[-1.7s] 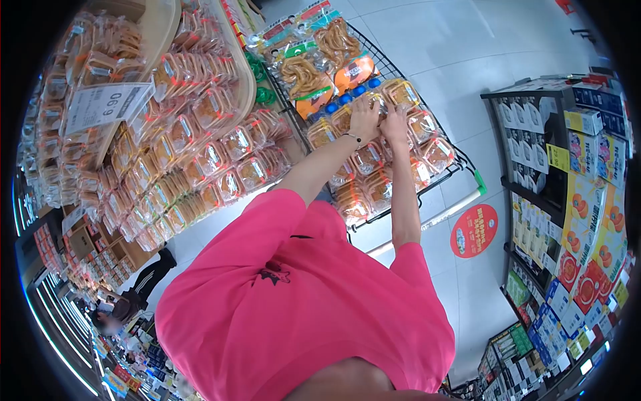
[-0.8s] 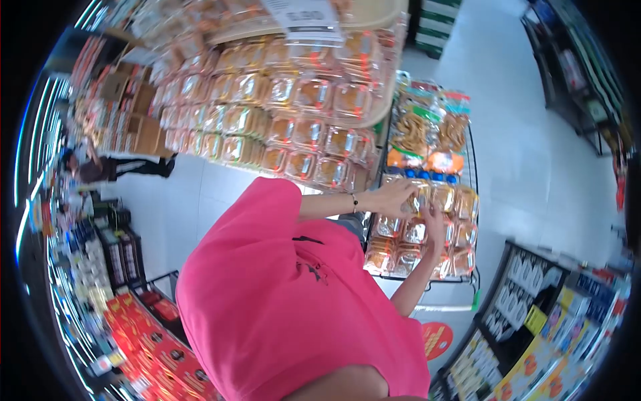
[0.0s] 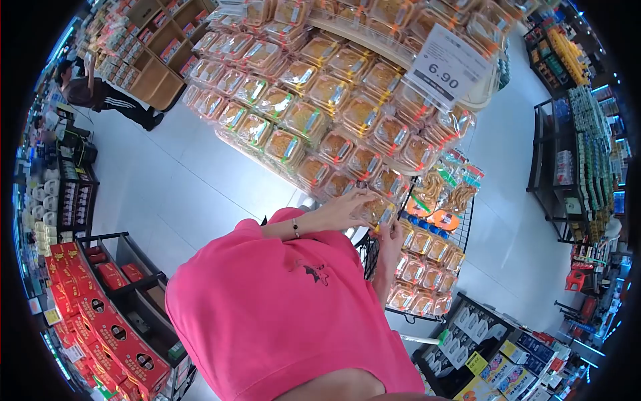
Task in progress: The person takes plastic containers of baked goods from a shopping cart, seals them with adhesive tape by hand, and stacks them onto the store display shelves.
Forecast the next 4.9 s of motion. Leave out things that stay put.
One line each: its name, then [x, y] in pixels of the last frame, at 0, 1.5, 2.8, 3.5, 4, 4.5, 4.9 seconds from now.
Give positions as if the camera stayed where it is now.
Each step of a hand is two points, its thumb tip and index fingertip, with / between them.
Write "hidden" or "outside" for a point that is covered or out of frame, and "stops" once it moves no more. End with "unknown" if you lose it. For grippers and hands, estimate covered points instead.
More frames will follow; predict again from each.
clear pastry box with yellow tape: [379, 211] [365, 105] stops
clear pastry box with red tape: [401, 299] [401, 299] [401, 299] [386, 287] [383, 285] [385, 289] [386, 290]
left hand: [366, 227]/[374, 198] [352, 118]/[353, 99] [379, 287]/[383, 275] [374, 294]/[384, 288] [374, 292]/[387, 283] [372, 292]/[395, 284] [372, 297]/[393, 286]
right hand: [385, 222]/[391, 216] [362, 120]/[385, 108] [397, 284]/[410, 282] [382, 306]/[388, 298] [384, 295]/[391, 290] [387, 296]/[394, 294] [389, 299]/[398, 295]

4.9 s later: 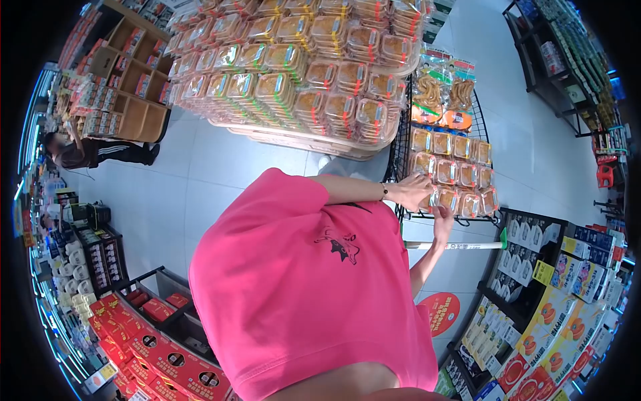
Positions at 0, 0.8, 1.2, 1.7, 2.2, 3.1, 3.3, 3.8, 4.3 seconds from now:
clear pastry box with red tape: [426, 196] [375, 168] [336, 115] [312, 100] stops
left hand: [414, 208]/[431, 188] [367, 183]/[374, 158] [332, 127]/[337, 104] [314, 115]/[316, 94] [314, 118]/[311, 100] [343, 122]/[342, 128] [367, 136]/[364, 141] [440, 193]/[430, 190] [447, 205]/[449, 202]
right hand: [433, 207]/[440, 202] [377, 179]/[379, 164] [340, 131]/[341, 116] [318, 113]/[319, 99] [314, 112]/[313, 99] [357, 131]/[357, 130] [381, 153]/[377, 159] [438, 197]/[427, 207] [454, 208]/[454, 204]

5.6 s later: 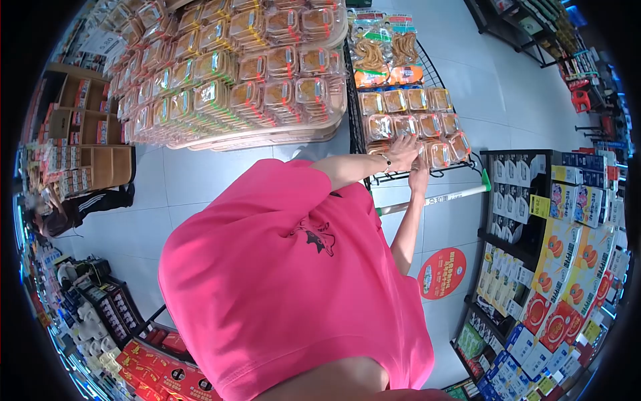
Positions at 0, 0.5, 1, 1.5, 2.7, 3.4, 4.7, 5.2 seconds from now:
clear pastry box with red tape: [414, 153] [404, 152] [333, 136] [295, 108] [284, 93] [281, 92] [274, 92] [274, 92]
left hand: [409, 161]/[416, 145] [388, 165]/[394, 150] [325, 151]/[327, 134] [286, 118]/[289, 97] [272, 103]/[271, 87] [288, 94]/[285, 84] [425, 161]/[433, 155] [424, 166]/[436, 146]
right hand: [416, 167]/[418, 152] [398, 167]/[408, 153] [332, 150]/[340, 130] [295, 118]/[301, 98] [283, 103]/[289, 87] [295, 104]/[301, 84] [440, 159]/[443, 155] [440, 156]/[440, 155]

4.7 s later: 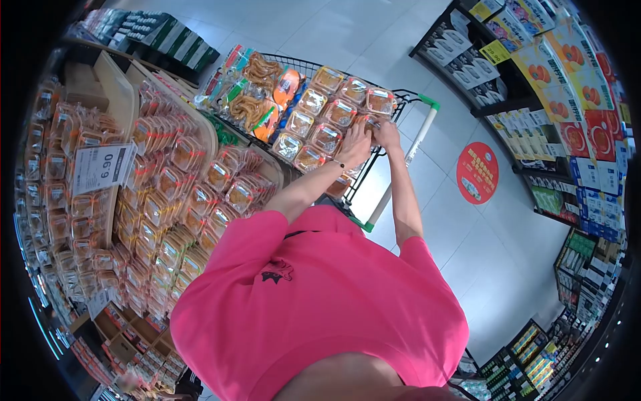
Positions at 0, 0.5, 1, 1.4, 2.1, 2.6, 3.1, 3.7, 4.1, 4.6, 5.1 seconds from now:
clear pastry box with red tape: [371, 126] [367, 128] [362, 134] [310, 177] [242, 190] [239, 193] stops
left hand: [365, 146]/[366, 134] [368, 153]/[360, 127] [358, 161]/[348, 137] [317, 195]/[303, 175] [249, 205]/[233, 194] [243, 209]/[232, 198] [245, 208]/[233, 196] [244, 200]/[231, 189] [303, 159]/[301, 149] [366, 120]/[367, 111] [363, 119]/[359, 105]
right hand: [375, 128]/[375, 121] [372, 127]/[372, 124] [362, 132]/[364, 130] [314, 175]/[313, 169] [250, 190]/[244, 178] [246, 197]/[231, 184] [246, 193]/[230, 180] [247, 194]/[232, 181] [307, 158]/[303, 142] [379, 113]/[385, 99] [375, 121]/[390, 110]

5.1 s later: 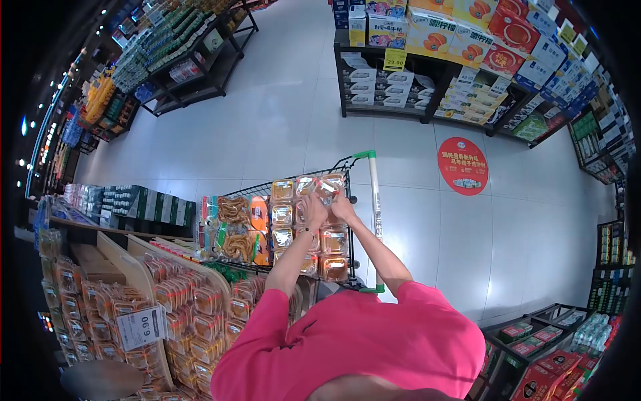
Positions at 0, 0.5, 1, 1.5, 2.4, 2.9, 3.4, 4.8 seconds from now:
clear pastry box with red tape: [329, 188] [323, 202] [316, 241] [298, 289] [268, 345] [257, 361] stops
left hand: [326, 205]/[316, 196] [326, 214]/[313, 206] [322, 251]/[308, 251] [311, 298]/[296, 298] [279, 351]/[263, 351] [267, 366]/[255, 366] [262, 369]/[258, 369] [264, 308]/[268, 311]
right hand: [334, 202]/[340, 184] [334, 200]/[335, 196] [322, 228]/[322, 229] [303, 277]/[306, 278] [269, 332]/[273, 327] [264, 356]/[260, 348] [268, 359]/[264, 354] [277, 306]/[284, 306]

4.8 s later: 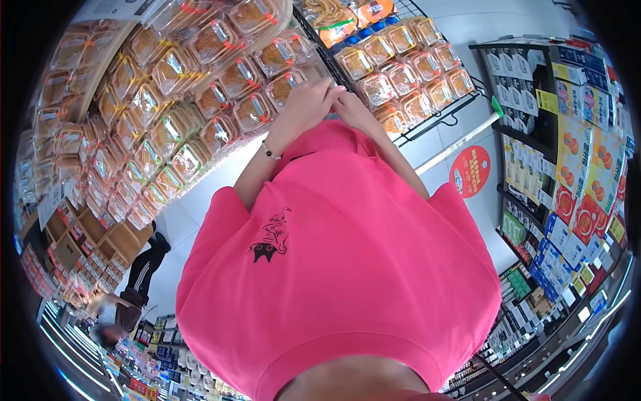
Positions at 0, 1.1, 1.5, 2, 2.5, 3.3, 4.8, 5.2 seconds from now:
clear pastry box with yellow tape: [426, 32] [419, 26] [418, 28] [417, 24] [400, 32] [282, 99] [121, 134] [122, 132]
left hand: [336, 89]/[329, 95] [420, 54]/[416, 45] [416, 49]/[411, 38] [416, 35]/[404, 28] [398, 25]/[378, 27] [289, 126]/[262, 95] [126, 151]/[118, 148] [124, 169]/[108, 166]
right hand: [329, 97]/[328, 102] [415, 37]/[418, 26] [426, 33]/[433, 28] [420, 31]/[425, 31] [399, 47]/[402, 42] [298, 113]/[308, 84] [130, 143]/[123, 119] [130, 151]/[126, 131]

